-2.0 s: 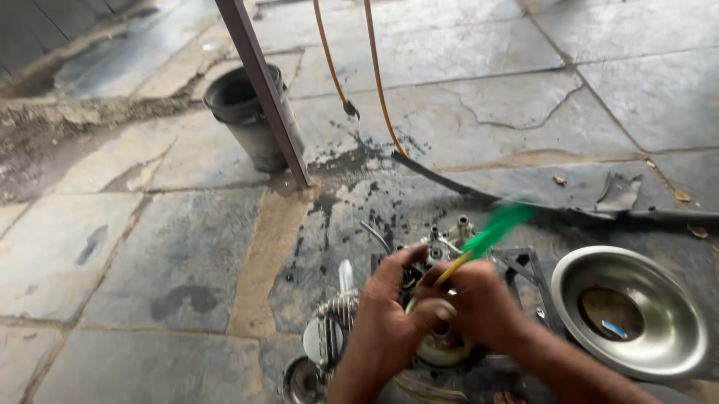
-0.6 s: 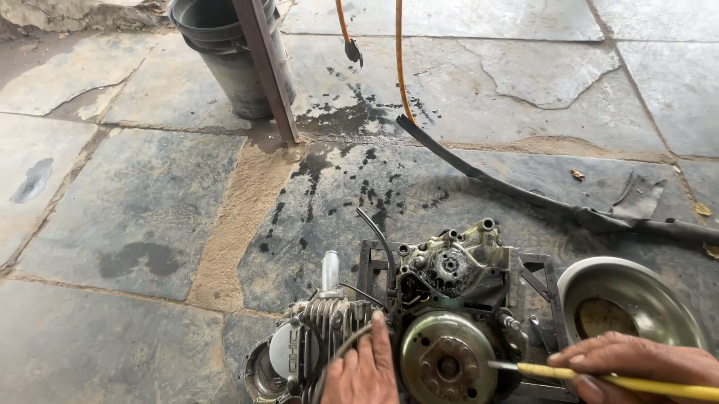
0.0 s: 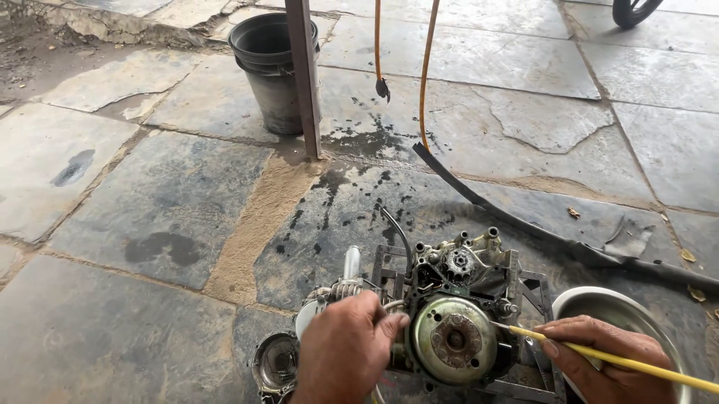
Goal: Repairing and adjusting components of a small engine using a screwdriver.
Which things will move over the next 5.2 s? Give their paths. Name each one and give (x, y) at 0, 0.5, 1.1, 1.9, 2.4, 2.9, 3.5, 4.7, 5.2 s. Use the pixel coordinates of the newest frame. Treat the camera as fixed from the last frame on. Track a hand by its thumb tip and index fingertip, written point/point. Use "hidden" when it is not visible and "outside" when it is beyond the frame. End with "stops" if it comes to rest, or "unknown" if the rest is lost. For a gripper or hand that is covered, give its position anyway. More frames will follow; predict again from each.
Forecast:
green-handled screwdriver with yellow shaft: (624, 362) (593, 372) (574, 375) (594, 371) (575, 377) (514, 354) (459, 319) outside (641, 271)
engine wire bundle with plastic connector: (386, 314) hidden hidden hidden hidden hidden hidden (368, 322) (368, 322)
left hand: (404, 321)/(385, 329) (413, 326)/(405, 299) (437, 348)/(430, 331) (379, 302)/(379, 309) (435, 331)/(419, 270) (360, 302)/(338, 269) (294, 268)/(284, 263) (390, 355)/(359, 294) (335, 334)/(342, 308)
right hand: (550, 344)/(547, 332) (520, 351)/(497, 334) (512, 348)/(483, 341) (550, 339)/(519, 329) (520, 352)/(497, 339) (509, 350)/(493, 333) (576, 335)/(537, 322) outside (694, 293)/outside

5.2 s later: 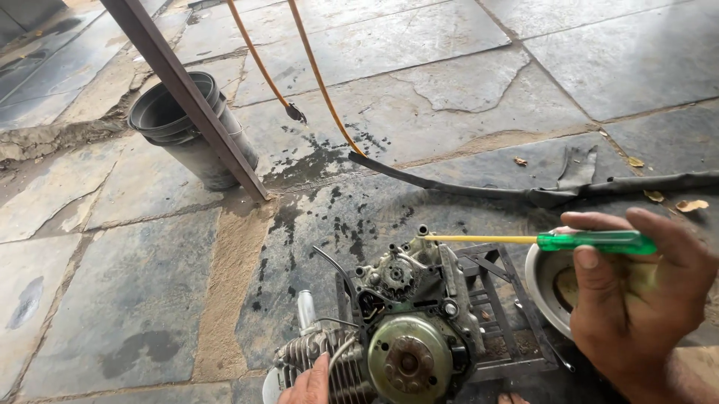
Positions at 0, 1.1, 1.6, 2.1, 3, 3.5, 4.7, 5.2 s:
green-handled screwdriver with yellow shaft: (537, 239) (424, 239) (395, 249) (395, 252) (518, 247) (521, 249) (567, 248) (502, 293)
left hand: (325, 380)/(324, 350) (381, 361)/(348, 313) (388, 358)/(358, 306) (383, 349)/(356, 307) (377, 339)/(359, 307) (401, 331)/(389, 327) unknown
right hand: (588, 247)/(639, 221) (441, 247)/(446, 216) (391, 261)/(385, 228) (391, 258)/(383, 224) (579, 217)/(640, 153) (581, 215)/(605, 172) (533, 254)/(530, 258) (491, 310)/(507, 320)

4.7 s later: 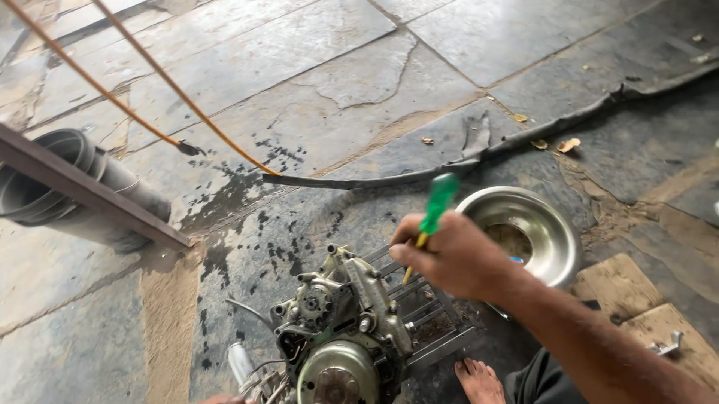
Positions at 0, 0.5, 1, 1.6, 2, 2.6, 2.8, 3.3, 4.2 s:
green-handled screwdriver with yellow shaft: (425, 233) (376, 297) (375, 314) (411, 278) (404, 284) (390, 330) (386, 324) (388, 313) (408, 299)
engine wire bundle with plastic connector: hidden hidden hidden hidden hidden outside hidden hidden (295, 393)
right hand: (396, 249)/(398, 251) (366, 320)/(387, 322) (369, 337)/(385, 335) (395, 294)/(395, 285) (378, 293)/(379, 281) (353, 344)/(337, 325) (351, 336)/(337, 319) (349, 320)/(341, 309) (372, 306)/(357, 296)

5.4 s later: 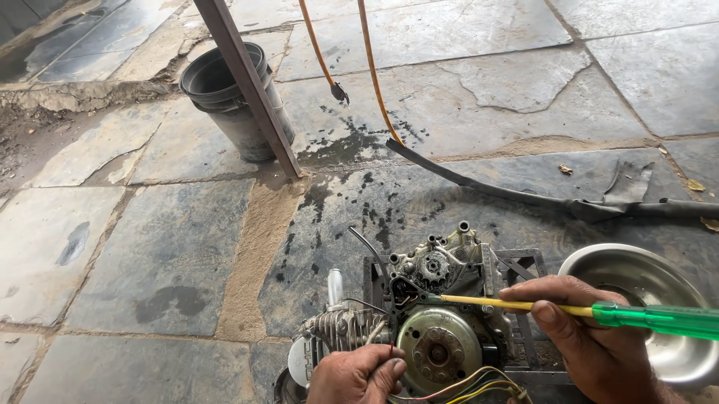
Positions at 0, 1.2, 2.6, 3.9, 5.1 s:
green-handled screwdriver with yellow shaft: (584, 311) (547, 353) (552, 361) (564, 346) (488, 347)
engine wire bundle with plastic connector: (472, 386) (448, 388) (399, 384) outside (418, 343)
left hand: (401, 362)/(403, 354) (379, 334)/(386, 323) (279, 296)/(297, 273) (416, 356)/(384, 325) (326, 305)/(280, 285)
right hand: (539, 307)/(517, 294) (521, 344)/(498, 324) (514, 355)/(500, 332) (529, 346)/(507, 326) (476, 368)/(462, 350)

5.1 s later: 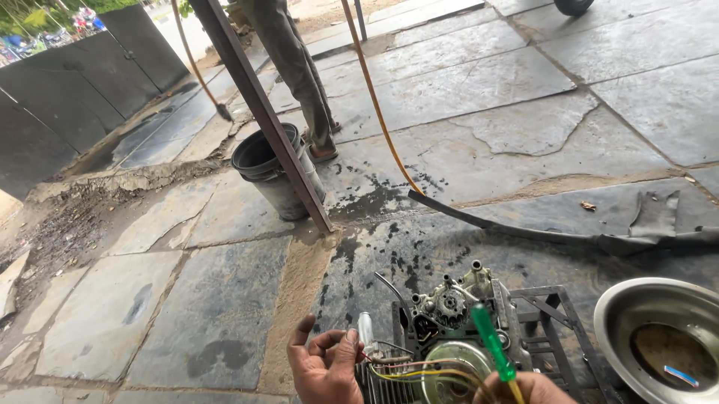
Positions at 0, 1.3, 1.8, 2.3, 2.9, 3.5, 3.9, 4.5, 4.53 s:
green-handled screwdriver with yellow shaft: (508, 376) (528, 341) (524, 340) (532, 336) (515, 357) (508, 353) (506, 357) stops
engine wire bundle with plastic connector: (436, 370) (484, 373) (486, 375) (480, 380) (470, 392) (473, 384) (484, 394) stops
left hand: (349, 335)/(310, 319) (427, 368)/(424, 352) outside outside (433, 388)/(437, 388) (463, 391)/(460, 385) stops
right hand: (498, 397)/(483, 380) (504, 359)/(499, 330) (500, 354)/(498, 330) (513, 353)/(497, 342) (496, 374)/(477, 358) (486, 366)/(475, 353) (492, 358)/(473, 352) (488, 364)/(472, 354) (488, 364)/(472, 354)

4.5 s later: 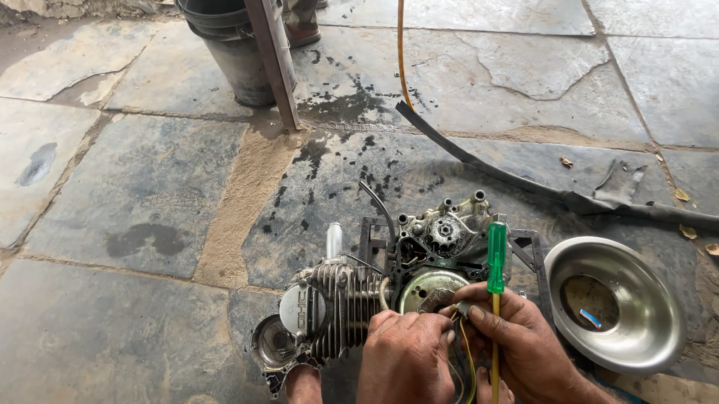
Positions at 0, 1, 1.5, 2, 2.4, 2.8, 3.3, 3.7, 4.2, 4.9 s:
green-handled screwdriver with yellow shaft: (495, 311) (497, 318) (496, 319) (498, 320) (494, 325) (494, 326) (490, 325) (495, 315) (500, 312) (499, 309)
engine wire bundle with plastic connector: (463, 341) (457, 345) (460, 345) (460, 347) (455, 351) (455, 354) (460, 359) (453, 336) (450, 338) (448, 325)
left hand: (447, 337)/(447, 330) (449, 333)/(447, 322) (447, 335)/(446, 317) (449, 333)/(445, 320) (450, 335)/(449, 323) (451, 338)/(452, 325) (457, 339)/(464, 311) (444, 334)/(425, 285) (423, 357)/(409, 324) (385, 321)/(381, 307)
right hand: (476, 311)/(458, 297) (471, 319)/(462, 302) (470, 320)/(459, 302) (471, 322)/(459, 304) (467, 327)/(458, 305) (467, 329)/(457, 308) (465, 328)/(447, 311) (470, 316)/(453, 298) (478, 312)/(460, 296) (478, 305)/(468, 294)

